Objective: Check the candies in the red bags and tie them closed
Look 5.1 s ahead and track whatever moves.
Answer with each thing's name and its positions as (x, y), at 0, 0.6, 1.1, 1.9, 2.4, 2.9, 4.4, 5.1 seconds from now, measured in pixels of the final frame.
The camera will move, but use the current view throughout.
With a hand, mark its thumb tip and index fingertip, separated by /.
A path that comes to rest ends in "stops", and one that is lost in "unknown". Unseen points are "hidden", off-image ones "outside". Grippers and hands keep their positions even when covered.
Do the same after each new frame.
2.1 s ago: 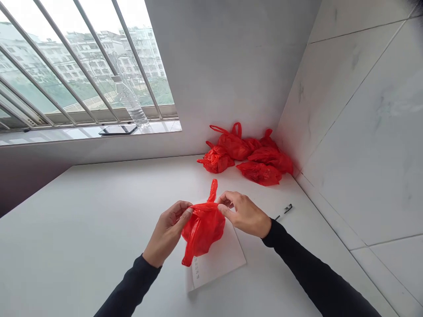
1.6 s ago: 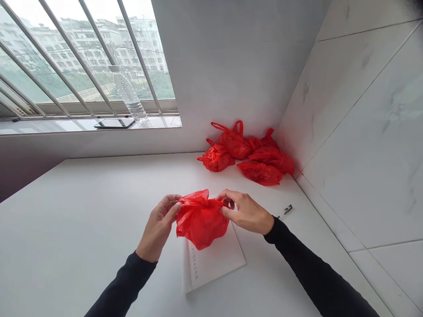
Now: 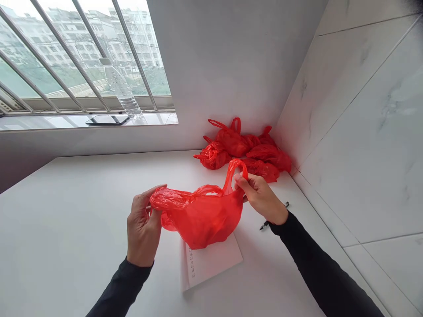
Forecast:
red plastic bag of candies: (205, 217) (209, 214) (208, 212) (204, 226) (202, 233) (197, 223) (194, 225) (198, 230)
left hand: (164, 197)/(164, 187) (177, 204)/(167, 193) unknown
right hand: (236, 173)/(240, 190) (242, 179)/(237, 177) (237, 203)/(233, 188) (248, 222)/(233, 228) (219, 234)/(218, 236) (217, 223)/(217, 228) unknown

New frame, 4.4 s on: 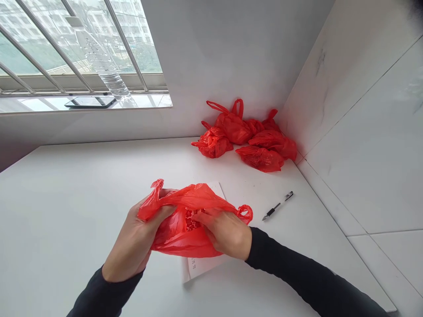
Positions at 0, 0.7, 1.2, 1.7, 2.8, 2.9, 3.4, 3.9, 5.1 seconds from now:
red plastic bag of candies: (192, 223) (197, 225) (203, 236) (200, 242) (205, 223) (206, 219) (228, 215) (283, 226) (236, 223)
left hand: (182, 205)/(178, 203) (187, 210)/(185, 204) (192, 222)/(196, 201) (190, 232)/(185, 234) (142, 191)/(142, 182) (139, 186)/(141, 181) (130, 163)/(143, 183) (277, 238)/(263, 229) (235, 208)/(228, 183)

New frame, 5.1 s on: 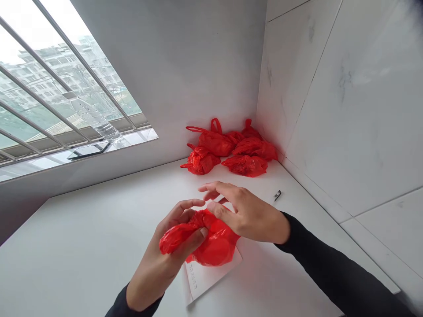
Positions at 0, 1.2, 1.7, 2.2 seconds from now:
red plastic bag of candies: (210, 239) (205, 252) (193, 240) (196, 221)
left hand: (207, 225)/(203, 204) (167, 252)/(174, 224) (149, 263)/(158, 264) (149, 255)/(160, 274)
right hand: (209, 210)/(198, 195) (216, 218)/(219, 219) (208, 207)/(211, 207) (211, 190)/(214, 191)

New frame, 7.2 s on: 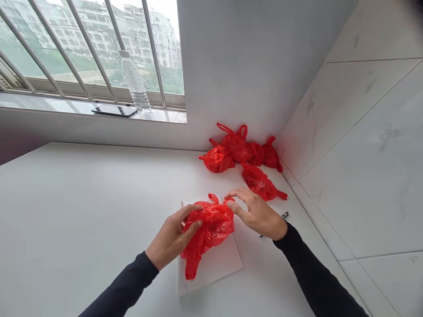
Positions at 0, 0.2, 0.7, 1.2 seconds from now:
left hand: (203, 219)/(205, 214) (204, 218)/(206, 218) (202, 216)/(204, 204) (192, 206)/(191, 200)
right hand: (227, 205)/(223, 204) (219, 219)/(215, 212) (224, 216)/(220, 202) (237, 199)/(234, 195)

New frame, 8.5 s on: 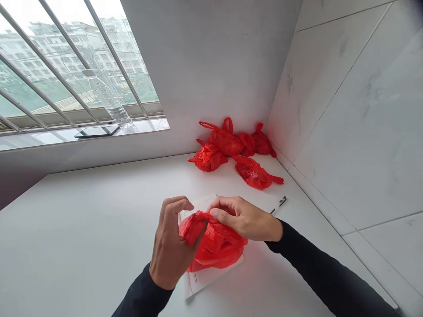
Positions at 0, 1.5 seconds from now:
red plastic bag of candies: (213, 242) (214, 230)
right hand: (209, 213)/(208, 223) (230, 179)/(232, 177)

